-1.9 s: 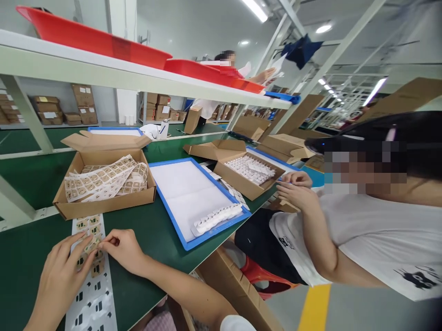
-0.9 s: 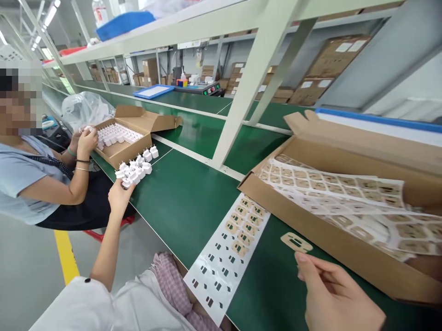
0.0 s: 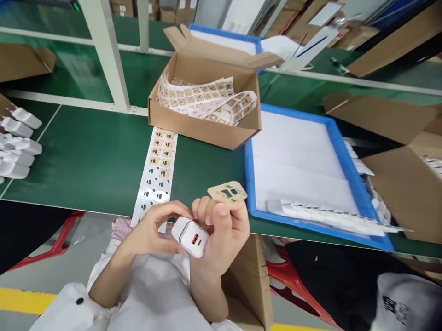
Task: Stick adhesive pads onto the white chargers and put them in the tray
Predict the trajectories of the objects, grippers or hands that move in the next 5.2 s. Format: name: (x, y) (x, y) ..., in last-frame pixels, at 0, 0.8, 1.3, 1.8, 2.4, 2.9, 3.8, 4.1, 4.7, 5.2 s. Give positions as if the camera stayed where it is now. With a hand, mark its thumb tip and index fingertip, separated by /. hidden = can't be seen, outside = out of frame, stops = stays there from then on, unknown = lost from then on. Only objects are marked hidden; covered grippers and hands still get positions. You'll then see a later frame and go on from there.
tan adhesive pad: (227, 192) (239, 220) (189, 237) (179, 231) (182, 230) (182, 229) (181, 228) stops
white USB charger: (191, 237) (169, 222) (172, 224) (172, 223) (176, 224) stops
left hand: (193, 257)/(190, 222) (187, 213)/(177, 209) (165, 245)/(184, 211) (159, 230)/(183, 210) (164, 233)/(188, 212) (167, 233)/(188, 214) (173, 245)/(188, 213) (169, 239)/(187, 212) (170, 240)/(186, 214) (181, 236)/(186, 212)
right hand: (220, 197)/(216, 220) (230, 223)/(232, 252) (194, 243)/(195, 259) (186, 236)/(188, 253) (189, 234)/(193, 252) (190, 233)/(193, 253) (189, 229)/(192, 248) (186, 229)/(192, 248) stops

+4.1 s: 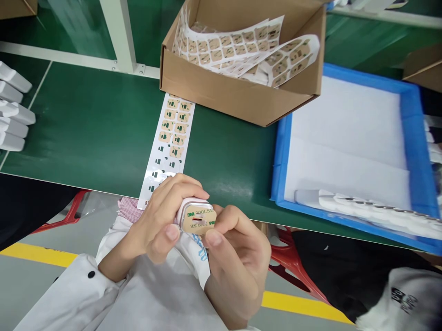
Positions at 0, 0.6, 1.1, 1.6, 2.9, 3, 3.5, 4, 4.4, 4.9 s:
tan adhesive pad: (198, 219) (197, 219) (196, 217) (191, 207) (202, 207) (195, 211) (182, 201) hidden hidden hidden
white USB charger: (195, 212) (194, 213) (193, 213) (190, 204) (199, 207) (195, 208) (179, 198) (250, 186) (339, 182) (307, 185)
left hand: (187, 238)/(209, 201) (189, 239)/(207, 203) (202, 233)/(207, 200) (187, 223)/(199, 191) (190, 236)/(207, 199) (195, 243)/(208, 199) (185, 185)/(194, 196) (200, 181)/(210, 171) (227, 179)/(227, 176) (306, 187)/(315, 182)
right hand: (207, 222)/(212, 244) (205, 224)/(212, 248) (202, 220)/(209, 245) (200, 213)/(212, 208) (188, 193)/(207, 204) (201, 191)/(209, 208) (214, 188)/(198, 210) (291, 177)/(263, 175) (340, 178)/(337, 166) outside

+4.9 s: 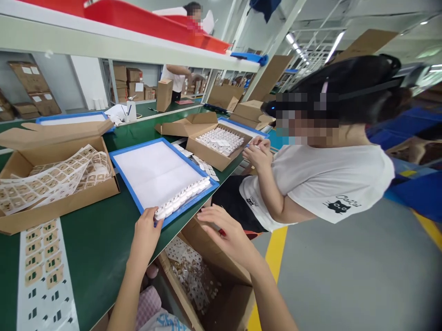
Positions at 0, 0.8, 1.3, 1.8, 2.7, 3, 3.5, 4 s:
white backing sheet of adhesive pads: (46, 285) (46, 285) (74, 300) (77, 303) (73, 306) (54, 292) (44, 292) (44, 292)
tan adhesive pad: hidden hidden (72, 285) (76, 283) (59, 310) (75, 272) (76, 282) (45, 306)
left hand: (159, 216)/(161, 209) (74, 286)/(77, 265) (56, 313)/(53, 279) (72, 296)/(78, 268) (79, 306)/(77, 263) (53, 298)/(61, 267) unknown
right hand: (201, 225)/(195, 222) (162, 262)/(158, 271) (77, 280)/(73, 264) (86, 274)/(79, 274) (79, 292)/(80, 302) (79, 271)/(96, 278) (77, 288)/(97, 284) (46, 308)/(76, 313)

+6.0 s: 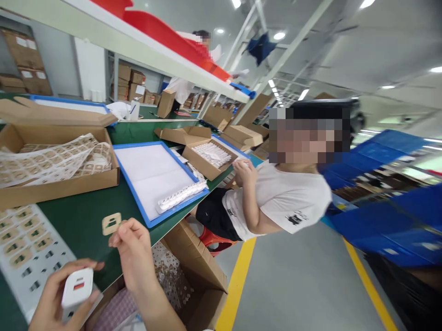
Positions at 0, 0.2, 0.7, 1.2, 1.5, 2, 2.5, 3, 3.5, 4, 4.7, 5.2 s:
tan adhesive pad: (111, 223) (103, 250) (64, 293) (51, 303) (52, 302) (53, 298) (51, 300) (51, 303) (52, 311) (84, 314) (54, 317) (54, 318)
white USB charger: (77, 290) (85, 270) (40, 306) (31, 309) (30, 310) (33, 306) (33, 308) (32, 310) (39, 311) (19, 312) outside outside
left hand: (96, 275)/(84, 267) (100, 265)/(80, 263) (46, 330)/(62, 280) outside/(56, 283) outside/(56, 283) (37, 330)/(57, 280) (41, 330)/(58, 283) outside/(59, 284) outside/(59, 287) outside/(46, 287) outside/(43, 304) outside/(44, 306)
right hand: (119, 223)/(123, 234) (107, 249)/(114, 266) (68, 289)/(88, 301) (54, 299)/(72, 317) (57, 296)/(74, 314) (57, 295)/(73, 311) (57, 296)/(73, 312) (56, 298)/(71, 312) (62, 316)/outside (76, 330)/outside (54, 316)/outside (53, 314)/outside

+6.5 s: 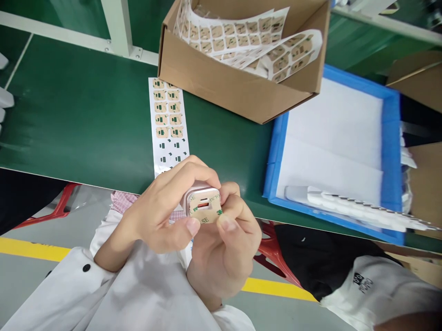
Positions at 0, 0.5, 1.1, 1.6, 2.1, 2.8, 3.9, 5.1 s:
tan adhesive pad: (205, 206) (204, 206) (259, 298) (202, 214) (202, 211) (202, 212) (202, 212) (190, 196)
white USB charger: (201, 200) (200, 200) (181, 181) (192, 203) (193, 205) (195, 207) (198, 206) (189, 193)
left hand: (227, 230)/(222, 197) (216, 205)/(217, 196) (196, 215)/(196, 179) (207, 240)/(209, 198) (209, 232)/(212, 202) (209, 230)/(216, 204) (213, 213)/(218, 203) (176, 180)/(201, 188)
right hand: (216, 208)/(212, 232) (212, 210)/(205, 229) (264, 296)/(230, 295) (213, 215)/(206, 236) (212, 215)/(207, 237) (210, 216)/(206, 239) (207, 215)/(204, 236) (170, 202)/(195, 189)

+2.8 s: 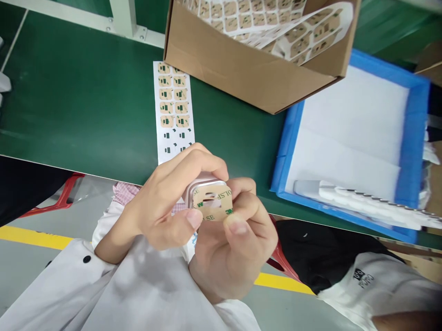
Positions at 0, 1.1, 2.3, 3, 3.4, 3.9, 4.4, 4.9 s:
tan adhesive pad: (212, 201) (213, 201) (198, 186) (201, 180) (204, 182) (210, 206) (224, 222) (227, 223)
white USB charger: (207, 195) (210, 194) (197, 182) (200, 177) (201, 178) (209, 201) (223, 217) (226, 218)
left hand: (224, 219)/(230, 193) (229, 201)/(231, 192) (185, 166)/(210, 178) (175, 182)/(200, 163) (167, 187)/(195, 163) (155, 181)/(216, 174) (165, 198)/(225, 183) (171, 201)/(227, 185)
right hand: (222, 206)/(215, 231) (217, 205)/(213, 227) (176, 192)/(203, 178) (213, 160)/(209, 182) (184, 166)/(207, 181) (244, 176)/(230, 203) (262, 185)/(243, 210) (262, 187)/(244, 211)

